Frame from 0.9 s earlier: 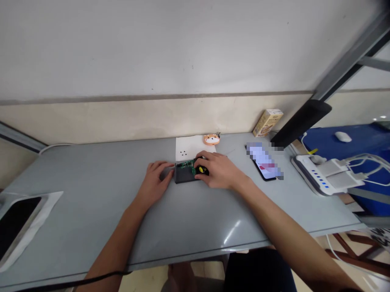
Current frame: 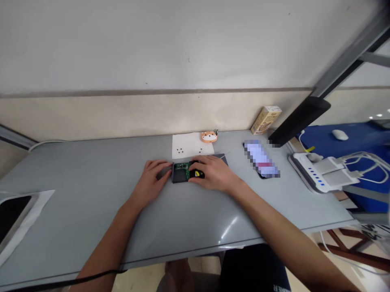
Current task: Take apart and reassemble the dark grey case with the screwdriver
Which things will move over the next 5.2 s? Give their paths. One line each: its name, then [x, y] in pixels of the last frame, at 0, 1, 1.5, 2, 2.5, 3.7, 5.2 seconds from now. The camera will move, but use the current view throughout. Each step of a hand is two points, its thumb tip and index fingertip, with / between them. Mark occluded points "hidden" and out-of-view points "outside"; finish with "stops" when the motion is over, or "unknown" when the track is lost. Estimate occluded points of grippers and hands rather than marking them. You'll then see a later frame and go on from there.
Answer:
black and yellow screwdriver: [199, 173] [221, 146] [217, 148] [218, 150] [216, 153] [216, 154] [216, 157]
dark grey case base with green circuit board: [183, 172] [191, 171] [190, 171] stops
left hand: [170, 171]/[174, 166] [197, 181]/[197, 158] [196, 179]/[195, 157] [193, 173]/[191, 159] [187, 164]/[190, 164] [188, 164]/[189, 165] [195, 179]/[196, 161]
right hand: [191, 180]/[190, 171] [227, 136]/[220, 145] [229, 138]/[219, 145] [232, 136]/[221, 146] [228, 138]/[217, 149] [227, 138]/[217, 150] [213, 149]/[214, 155]

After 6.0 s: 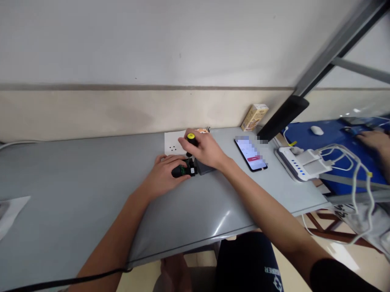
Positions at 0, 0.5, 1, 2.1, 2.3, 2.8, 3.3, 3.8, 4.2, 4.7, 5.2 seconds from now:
black and yellow screwdriver: [191, 144] [193, 141] [200, 145] [200, 148] [199, 143] [195, 143] [200, 145] stops
right hand: [181, 140]/[189, 147] [185, 133]/[196, 143] [195, 134]/[201, 144] [194, 138]/[202, 148] [191, 134]/[195, 143] [200, 126]/[194, 131] [198, 130]/[199, 138] [201, 127]/[198, 137] [203, 125]/[193, 128] [208, 122]/[192, 127] [207, 123]/[195, 132]

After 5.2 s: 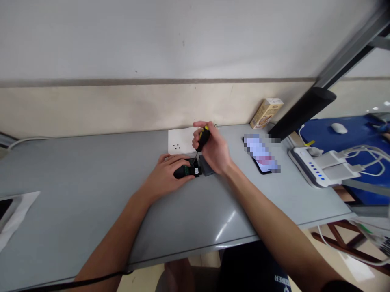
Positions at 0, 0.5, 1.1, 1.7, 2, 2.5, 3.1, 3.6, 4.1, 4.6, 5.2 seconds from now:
right hand: [211, 120]/[198, 130] [212, 119]/[199, 128] [210, 122]/[200, 131] [202, 128]/[204, 134] [210, 119]/[200, 129] [203, 127]/[208, 136] [203, 127]/[208, 137] [202, 128]/[205, 137] [203, 126]/[205, 134] [205, 125]/[202, 132] [205, 126]/[205, 135]

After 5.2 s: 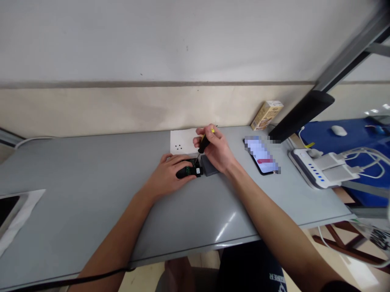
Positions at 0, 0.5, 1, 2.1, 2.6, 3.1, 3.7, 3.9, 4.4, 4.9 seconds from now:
black and yellow screwdriver: [204, 144] [204, 143] [205, 140] [206, 144] [204, 144] [205, 144] [220, 131] [220, 131] [219, 131] [203, 138]
left hand: [194, 175]/[193, 168] [195, 175]/[194, 168] [195, 175]/[193, 168] [194, 174]/[193, 168] [194, 175]/[193, 168] [194, 175]/[194, 168] [192, 171]/[193, 167] [184, 161]/[186, 162] [177, 155]/[179, 156] [180, 158]/[181, 157]
right hand: [208, 127]/[207, 135] [211, 124]/[206, 133] [214, 120]/[204, 130] [210, 126]/[209, 136] [210, 126]/[208, 135] [209, 126]/[207, 136] [227, 117]/[224, 124] [227, 118]/[225, 126] [227, 119]/[223, 126] [213, 123]/[207, 131]

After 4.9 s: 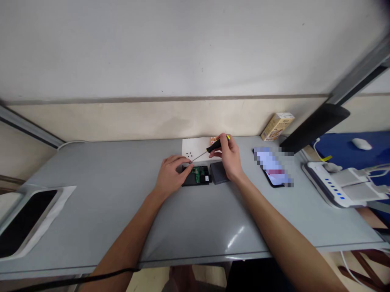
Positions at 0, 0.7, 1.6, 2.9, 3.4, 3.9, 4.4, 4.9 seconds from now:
black and yellow screwdriver: [213, 147] [209, 151] [189, 152] [197, 150] [197, 149] [196, 152] [195, 151] [231, 162]
left hand: [191, 164]/[192, 163] [180, 160]/[186, 161] [185, 168]/[188, 171] [185, 168]/[189, 169] [185, 168]/[188, 170] [185, 168]/[189, 170] [185, 168]/[189, 170] [188, 182]/[189, 164]
right hand: [224, 134]/[217, 141] [219, 137]/[213, 144] [182, 146]/[187, 150] [206, 130]/[196, 138] [201, 133]/[199, 138] [200, 134]/[196, 140] [197, 135]/[195, 138] [219, 179]/[214, 161]

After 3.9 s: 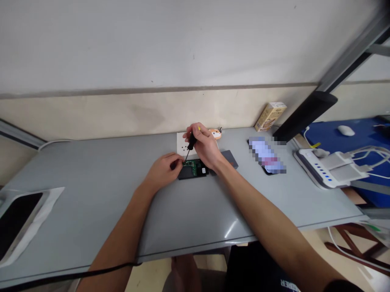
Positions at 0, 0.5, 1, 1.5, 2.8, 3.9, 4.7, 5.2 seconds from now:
black and yellow screwdriver: [191, 143] [190, 143] [227, 151] [223, 163] [208, 148] [210, 152] [206, 146] [220, 143]
dark grey case cover: [225, 161] [225, 161] [222, 165] [212, 167] [198, 162] stops
left hand: [181, 162]/[184, 163] [181, 162]/[185, 164] [185, 175]/[185, 158] [187, 180]/[187, 160] [186, 162]/[186, 168] [179, 164]/[183, 163] stops
right hand: [195, 124]/[191, 131] [192, 125]/[189, 130] [215, 169]/[210, 152] [217, 178]/[210, 162] [214, 142]/[209, 147] [223, 136]/[214, 148] [211, 143]/[205, 145] [232, 134]/[227, 140]

